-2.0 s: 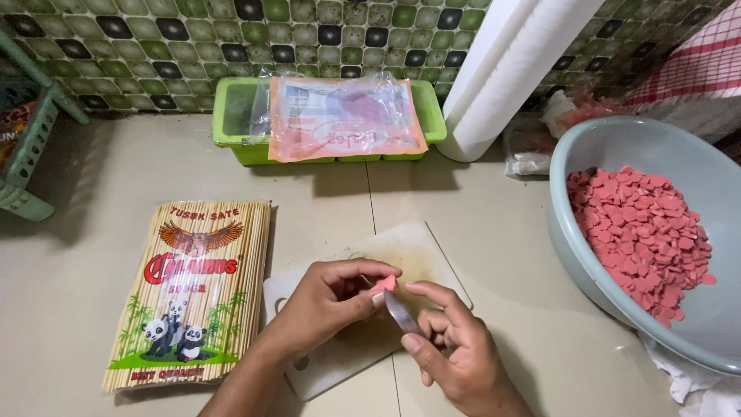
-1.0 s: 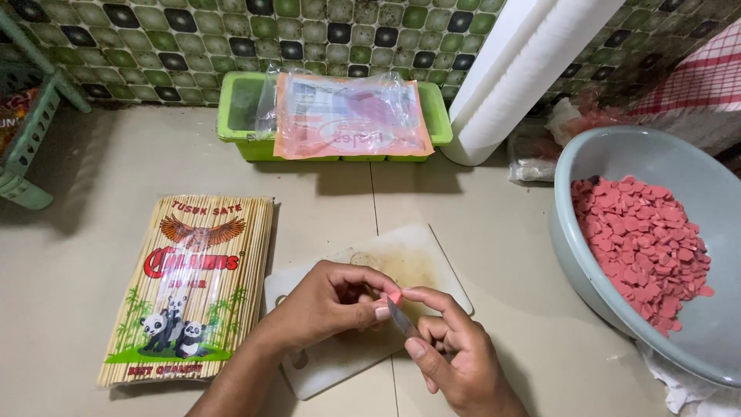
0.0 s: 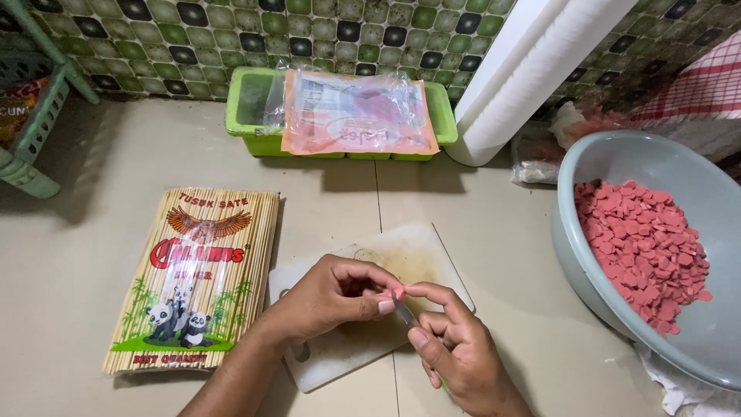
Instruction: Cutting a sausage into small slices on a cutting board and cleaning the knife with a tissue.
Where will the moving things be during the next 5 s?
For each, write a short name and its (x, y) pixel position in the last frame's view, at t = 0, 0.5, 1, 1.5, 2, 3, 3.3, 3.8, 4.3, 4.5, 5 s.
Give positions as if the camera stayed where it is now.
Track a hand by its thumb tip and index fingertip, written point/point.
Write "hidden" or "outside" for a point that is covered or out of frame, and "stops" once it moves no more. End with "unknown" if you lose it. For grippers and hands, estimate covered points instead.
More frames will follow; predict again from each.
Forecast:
small knife with green handle: (412, 321) (414, 320) (414, 318) (416, 313) (426, 307) (436, 297) (440, 291) (423, 285) (416, 281) (433, 279) (411, 310)
pink sausage: (393, 294) (393, 294) (392, 297) (393, 298) (394, 291) (386, 270) (385, 267) (386, 267) (388, 268) (388, 269) (389, 278)
left hand: (393, 305)/(404, 295) (394, 306)/(405, 294) (393, 307)/(403, 298) (394, 309)/(402, 299) (394, 297)/(409, 290) (388, 270)/(401, 272) (387, 269)/(397, 268) (387, 269)/(399, 267) (390, 271)/(402, 269) (390, 273)/(401, 271) (392, 285)/(398, 276)
right hand: (413, 331)/(403, 293) (415, 330)/(405, 293) (416, 328)/(404, 296) (417, 325)/(406, 296) (422, 317)/(415, 280) (434, 308)/(418, 274) (441, 302)/(434, 265) (426, 296)/(413, 255) (422, 294)/(410, 250) (437, 288)/(427, 251) (414, 321)/(410, 275)

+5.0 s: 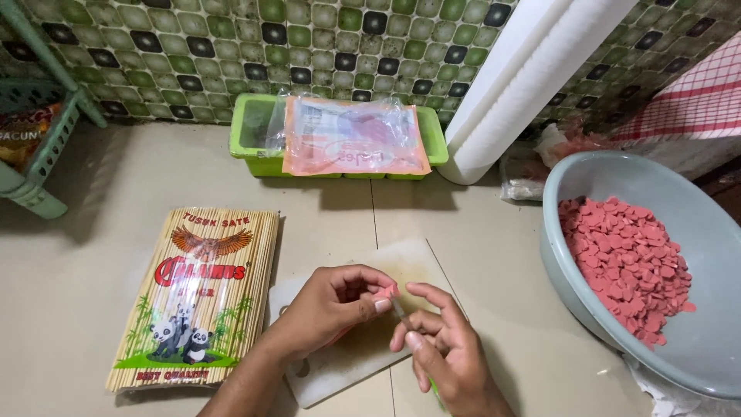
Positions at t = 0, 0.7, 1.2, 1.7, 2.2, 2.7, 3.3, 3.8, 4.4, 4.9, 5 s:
small knife with green handle: (408, 324) (402, 327) (402, 326) (403, 325) (403, 325) (404, 324) (405, 324) (405, 323) (409, 320) (416, 310) (415, 309)
left hand: (389, 300)/(395, 291) (388, 303)/(394, 290) (389, 303)/(394, 292) (388, 304)/(395, 295) (389, 305)/(397, 297) (392, 305)/(397, 301) (391, 304)/(398, 302) (392, 305)/(397, 306) (393, 307)/(399, 306) (391, 298)/(399, 292) (389, 292)/(397, 289)
right hand: (410, 335)/(406, 291) (409, 344)/(403, 296) (410, 344)/(404, 298) (409, 342)/(404, 295) (409, 341)/(406, 296) (411, 340)/(406, 297) (411, 338)/(407, 298) (411, 338)/(407, 298) (412, 334)/(409, 294) (415, 323)/(410, 293) (416, 321)/(409, 292)

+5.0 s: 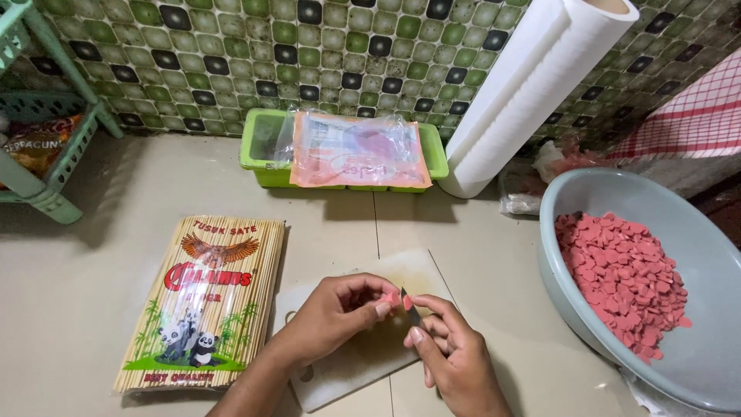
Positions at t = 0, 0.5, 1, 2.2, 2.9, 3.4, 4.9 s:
small knife with green handle: (416, 321) (429, 316) (435, 311) (406, 335) stops
left hand: (390, 303)/(399, 300) (390, 297)/(398, 295) (391, 301)/(398, 297) (393, 315)/(402, 305) (393, 316)/(401, 307) (394, 316)/(404, 309) (395, 321)/(405, 316)
right hand: (416, 332)/(410, 304) (424, 326)/(412, 299) (437, 324)/(432, 288) (412, 352)/(405, 307) stops

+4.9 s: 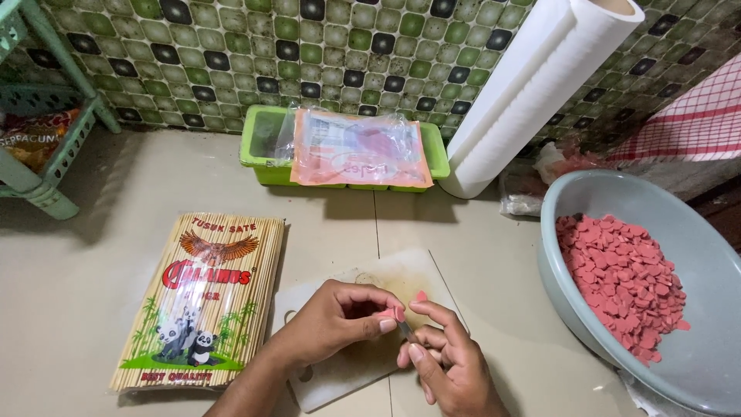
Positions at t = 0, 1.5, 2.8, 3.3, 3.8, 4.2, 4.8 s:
small knife with green handle: (409, 334) (423, 320) (412, 337) (402, 336) stops
right hand: (414, 349)/(411, 306) (424, 330)/(414, 301) (416, 347)/(400, 302) (408, 352)/(397, 303) stops

